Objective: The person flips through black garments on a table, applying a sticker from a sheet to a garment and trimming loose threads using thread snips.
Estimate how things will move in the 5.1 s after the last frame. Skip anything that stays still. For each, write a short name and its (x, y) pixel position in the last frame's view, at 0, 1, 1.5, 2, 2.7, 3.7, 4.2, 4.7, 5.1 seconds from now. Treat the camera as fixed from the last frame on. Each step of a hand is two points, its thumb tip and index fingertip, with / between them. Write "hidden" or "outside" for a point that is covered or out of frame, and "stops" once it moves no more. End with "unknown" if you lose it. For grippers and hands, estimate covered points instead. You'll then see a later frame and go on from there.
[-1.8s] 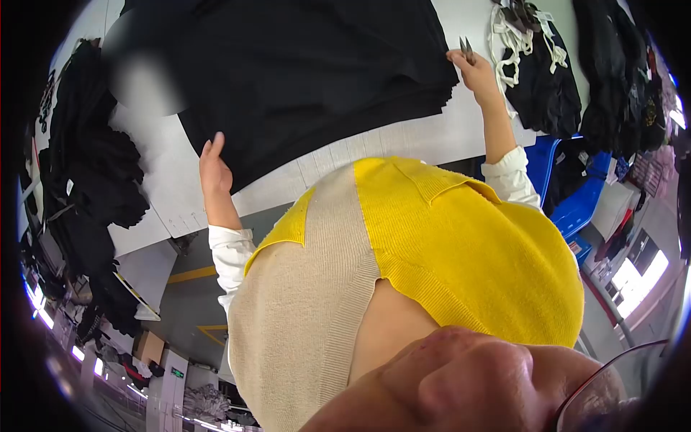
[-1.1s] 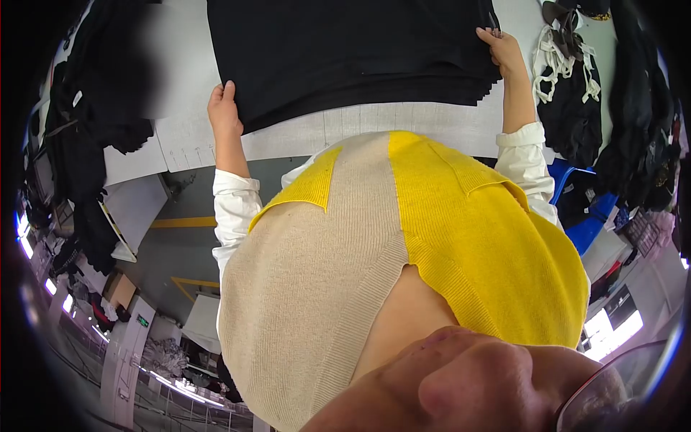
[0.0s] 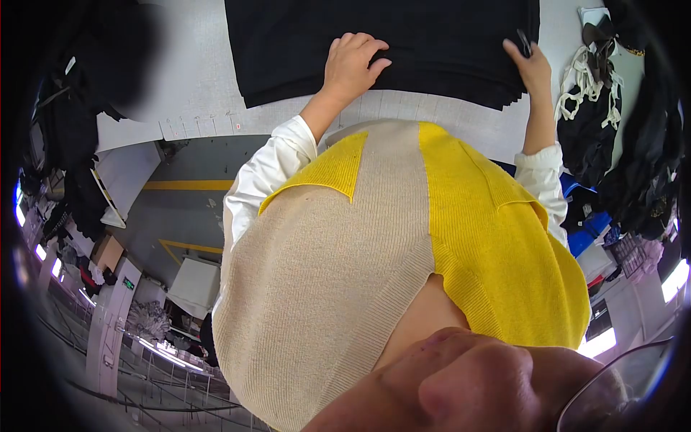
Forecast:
metal thread snips: (525, 44) (534, 69) (534, 70) (535, 70) (539, 77) (430, 63) stops
black garment: (383, 27) (383, 27) (383, 27) (383, 27) (389, 33) (390, 38) (391, 39) (392, 41) (393, 45)
left hand: (385, 61)/(385, 51) (380, 65)/(380, 63) (369, 76)/(371, 75) (371, 86)/(372, 85) (388, 69)/(394, 75) (389, 78)/(392, 85) stops
right hand: (509, 44)/(520, 55) (518, 63)/(523, 69) (517, 63)/(521, 67) (518, 63)/(522, 67) (526, 63)/(532, 68) (406, 64)/(419, 85) (405, 67)/(417, 87) (405, 67)/(406, 84) (403, 72)/(406, 88)

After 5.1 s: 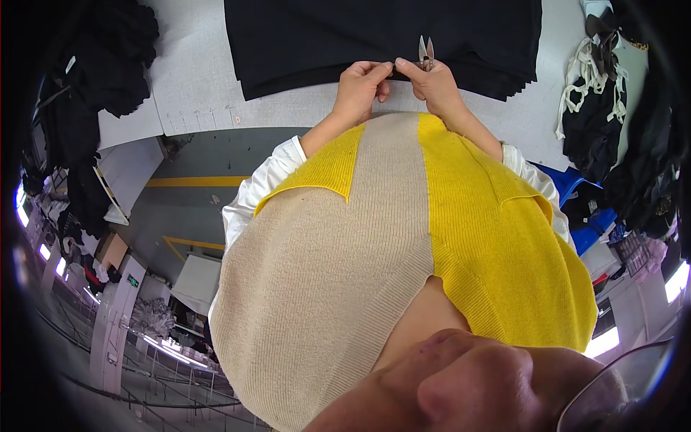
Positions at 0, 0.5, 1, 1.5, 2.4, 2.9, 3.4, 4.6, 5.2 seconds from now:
metal thread snips: (426, 55) (421, 59) (561, 89) (541, 87) stops
black garment: (385, 25) (382, 32) outside stops
left hand: (387, 65)/(389, 72) (384, 67)/(385, 71) (385, 82)/(390, 86) unknown
right hand: (402, 60)/(405, 76) (402, 68)/(404, 75) (555, 90)/(564, 84) (608, 67)/(626, 77) unknown

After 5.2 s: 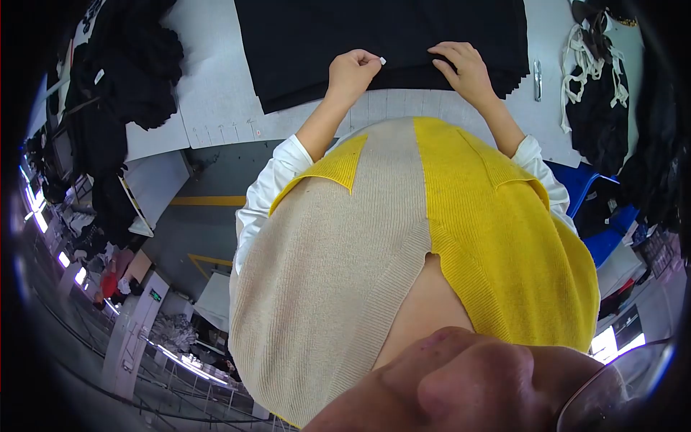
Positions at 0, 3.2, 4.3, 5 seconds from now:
black garment: (387, 27) (387, 27) (387, 27) outside
left hand: (376, 64)/(375, 66) (382, 57)/(379, 57) (256, 75)/(248, 74) (355, 3)/outside
right hand: (439, 61)/(435, 50) (438, 60)/(435, 50) (525, 51)/(528, 47) outside

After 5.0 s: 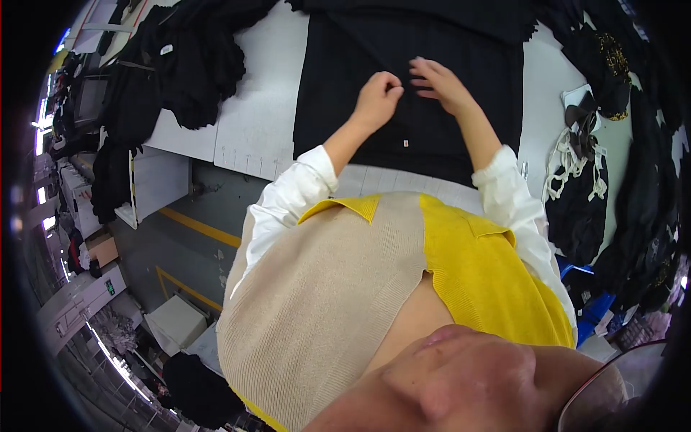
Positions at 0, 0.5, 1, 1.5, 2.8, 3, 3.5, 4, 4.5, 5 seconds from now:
small white sticker: (406, 143) (406, 143) (455, 102) hidden hidden hidden hidden hidden hidden hidden
black garment: (410, 86) (419, 92) (456, 71) (587, 83) (497, 77) (468, 120) outside hidden hidden hidden
left hand: (398, 93)/(398, 90) outside/(334, 12) outside outside (457, 76)/(470, 54) (472, 129)/(484, 108) (394, 87)/(402, 80) (346, 117)/(340, 96) stops
right hand: (417, 66)/(413, 65) (382, 59)/(386, 51) (513, 44)/(510, 40) unknown

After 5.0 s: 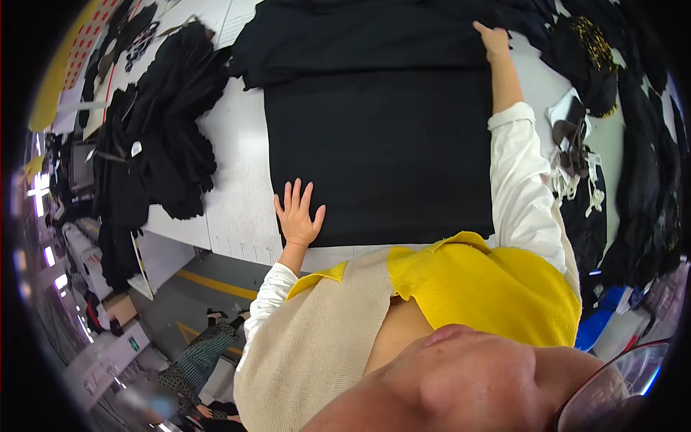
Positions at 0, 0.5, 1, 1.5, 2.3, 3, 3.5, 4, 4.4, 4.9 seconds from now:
black garment: (373, 35) (352, 43) (358, 44) (375, 48) (393, 126) (393, 166) (380, 173) (379, 184) (379, 188) (376, 195)
left hand: (320, 206)/(309, 185) (298, 164)/(289, 152) (262, 79)/(257, 85) (335, 171)/(331, 146) (311, 137)/(310, 123) (328, 132)/(332, 126) (280, 180)/(283, 178) (332, 211)/(329, 209) (327, 216)/(324, 214) (301, 179)/(281, 168)
right hand: (475, 24)/(483, 31) (446, 60)/(454, 34) (463, 75)/(456, 52) outside (510, 167)/(508, 160) (446, 178)/(447, 166) (451, 175)/(453, 168) (449, 172)/(452, 167) (449, 170)/(450, 166) (457, 188)/(457, 180)

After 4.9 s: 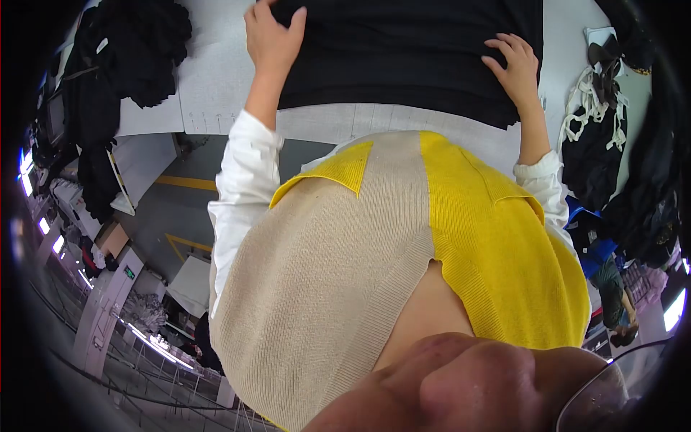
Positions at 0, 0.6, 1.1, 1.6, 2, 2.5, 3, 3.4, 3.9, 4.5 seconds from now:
black garment: (399, 27) (407, 22) (389, 13) (393, 9) outside (416, 3) outside outside (403, 30) (403, 20)
left hand: (297, 10)/outside (254, 17)/(252, 13) (243, 10)/(240, 4) (239, 4)/outside (225, 7)/outside (233, 13)/(243, 5) (224, 1)/outside (207, 15)/(219, 0) (269, 104)/(275, 93) (313, 50)/(301, 26)
right hand: (492, 53)/(492, 45) (525, 62)/(530, 52) (413, 22)/outside (452, 36)/(467, 10) outside (556, 60)/(554, 51) (568, 27)/(552, 15) (578, 51)/(571, 31) (535, 114)/(530, 98) (500, 70)/(510, 51)

